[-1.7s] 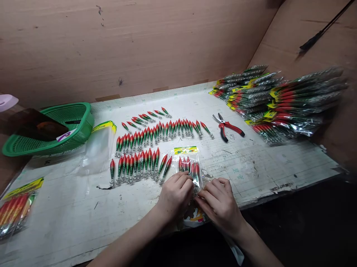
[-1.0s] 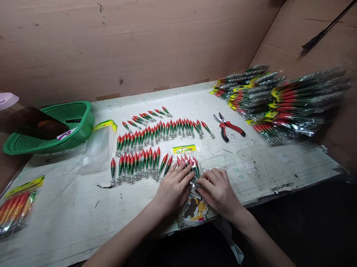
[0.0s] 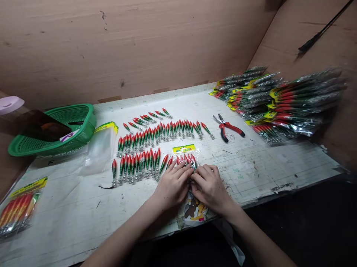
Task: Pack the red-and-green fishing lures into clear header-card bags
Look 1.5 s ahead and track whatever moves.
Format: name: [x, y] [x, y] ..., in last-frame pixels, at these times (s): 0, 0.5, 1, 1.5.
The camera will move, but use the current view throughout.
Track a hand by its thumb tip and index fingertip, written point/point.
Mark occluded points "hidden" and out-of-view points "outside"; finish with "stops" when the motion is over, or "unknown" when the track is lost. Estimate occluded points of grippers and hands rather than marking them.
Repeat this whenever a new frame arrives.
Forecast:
clear header-card bag filled with lures: [185, 165] [188, 163] [190, 167] [188, 173]
left hand: [185, 184]/[194, 171] [180, 181]/[184, 179] [180, 188]/[185, 191] [179, 189]/[180, 195]
right hand: [194, 181]/[192, 181] [197, 181]/[194, 182] [210, 192]/[201, 191] [207, 187]/[204, 193]

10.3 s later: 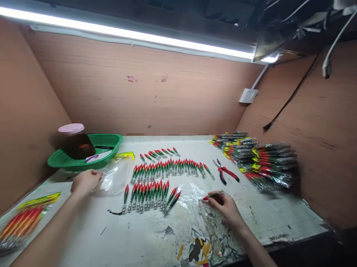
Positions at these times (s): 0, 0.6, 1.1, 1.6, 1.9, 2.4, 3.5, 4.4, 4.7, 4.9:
clear bag with yellow header card: hidden [143, 175] [148, 187] [153, 186] [154, 187] [152, 185] [140, 191] [143, 191] stops
red-and-green fishing lure: [210, 197] [205, 193] [198, 197] [161, 198] [156, 194] [155, 198] [135, 193] stops
red-and-green fishing lure: [173, 202] [173, 202] [173, 202] [173, 202] [173, 202] [173, 202] [173, 202] [180, 193] [183, 188] [185, 178]
right hand: [208, 196]/[208, 196] [216, 192]/[210, 187] [206, 210]/[205, 207] [168, 213]/[164, 200] [167, 214]/[159, 207] [167, 212]/[162, 203] [177, 202]/[175, 199] [177, 209]/[174, 204] [183, 201]/[181, 199] [187, 196]/[186, 190]

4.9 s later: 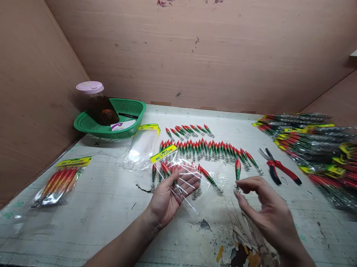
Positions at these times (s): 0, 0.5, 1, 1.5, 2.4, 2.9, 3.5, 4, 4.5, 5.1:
clear bag with yellow header card: [176, 174] [180, 174] [180, 178] [177, 178] [176, 173] [167, 173] [170, 172] [173, 172] [174, 172] [169, 172]
red-and-green fishing lure: [170, 175] [173, 177] [174, 178] [171, 177] [170, 177] [161, 173] [164, 173] [167, 175] [168, 176] [163, 175]
red-and-green fishing lure: [238, 174] [192, 183] [184, 174] [173, 175] [174, 174] [164, 170] [167, 170] [171, 172] [171, 172] [166, 171]
red-and-green fishing lure: [209, 178] [209, 178] [209, 178] [212, 178] [182, 176] [167, 166] [171, 166] [175, 169] [176, 170] [170, 169]
red-and-green fishing lure: [199, 178] [199, 178] [199, 178] [199, 178] [199, 178] [199, 178] [224, 186] [186, 176] [182, 169] [174, 165]
left hand: [178, 170]/[191, 169] [183, 171]/[194, 173] [184, 174]/[191, 169] [176, 168]/[185, 164] [178, 170]/[188, 167] [168, 162]/[174, 157] [171, 163]/[178, 160] [176, 167]/[184, 164] [178, 168]/[185, 165] [170, 163]/[176, 159]
right hand: [239, 197]/[238, 189] [207, 206]/[198, 204] [217, 192]/[210, 185] [225, 194]/[217, 192] [206, 197]/[193, 192] [207, 186]/[204, 185] [236, 212]/[234, 205] [201, 191]/[199, 189] [199, 181]/[202, 189] [203, 196]/[201, 194]

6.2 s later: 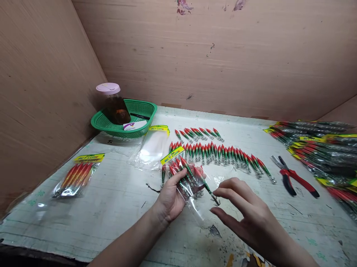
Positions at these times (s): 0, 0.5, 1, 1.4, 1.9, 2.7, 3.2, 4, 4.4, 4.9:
clear bag with yellow header card: [184, 174] [185, 175] [190, 176] [191, 177] [191, 177] [187, 176] [187, 177] stops
red-and-green fishing lure: [177, 178] [178, 177] [182, 180] [184, 182] [183, 181] [181, 182] [179, 184] [181, 185] stops
red-and-green fishing lure: [181, 175] [182, 175] [187, 178] [188, 179] [187, 178] [185, 179] [183, 181] stops
red-and-green fishing lure: [184, 173] [186, 173] [191, 176] [192, 178] [191, 177] [188, 177] [188, 179] stops
red-and-green fishing lure: [189, 171] [191, 171] [196, 175] [197, 176] [196, 176] [193, 175] [192, 177] stops
red-and-green fishing lure: [205, 185] [201, 180] [204, 177] [205, 181] [205, 179] [203, 181] stops
left hand: [188, 169]/[192, 165] [190, 171]/[196, 168] [195, 175]/[202, 173] [196, 176]/[204, 176] [195, 175]/[203, 175] [200, 180]/[201, 175] [199, 180]/[199, 177] [203, 180]/[198, 173] stops
right hand: [217, 203]/[213, 198] [220, 200]/[213, 202] [221, 198]/[219, 198] [218, 202]/[217, 203] [221, 203]/[218, 201] [220, 202]/[218, 205] [219, 202]/[217, 204] [219, 202]/[217, 200] [216, 201]/[215, 198] [217, 202]/[215, 195]

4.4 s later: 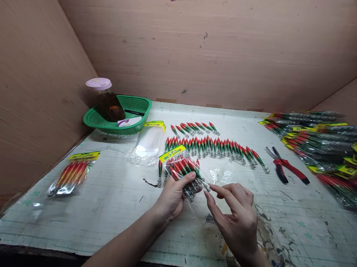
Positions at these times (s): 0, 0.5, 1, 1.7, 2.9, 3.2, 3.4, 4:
clear bag with yellow header card: [181, 173] [181, 173] [185, 175] [224, 190] [224, 182] [225, 184] [223, 183] [222, 182]
red-and-green fishing lure: [177, 180] [177, 180] [179, 180] [215, 191] [214, 187] [214, 186] [213, 185] hidden
red-and-green fishing lure: [181, 177] [180, 177] [183, 178] [219, 190] [218, 187] [218, 186] [217, 185] hidden
red-and-green fishing lure: [185, 174] [184, 174] [187, 176] [225, 190] [226, 187] [226, 187] [225, 185] hidden
red-and-green fishing lure: [189, 172] [188, 172] [191, 174] [230, 190] [230, 187] [230, 187] [229, 185] hidden
red-and-green fishing lure: [197, 174] [197, 174] [199, 174] [234, 190] [235, 188] [235, 187] [231, 185] hidden
left hand: [197, 173]/[193, 166] [197, 173]/[193, 168] [201, 177]/[197, 174] [222, 216]/[219, 183] [217, 206]/[225, 189] [212, 212]/[208, 192] [212, 211]/[211, 194] [211, 204]/[223, 187]
right hand: [211, 192]/[209, 189] [212, 192]/[209, 185] [215, 192]/[218, 198] [244, 212]/[239, 216] [231, 201]/[228, 202] [234, 211]/[232, 216] [223, 203]/[221, 207] [221, 199]/[220, 205]

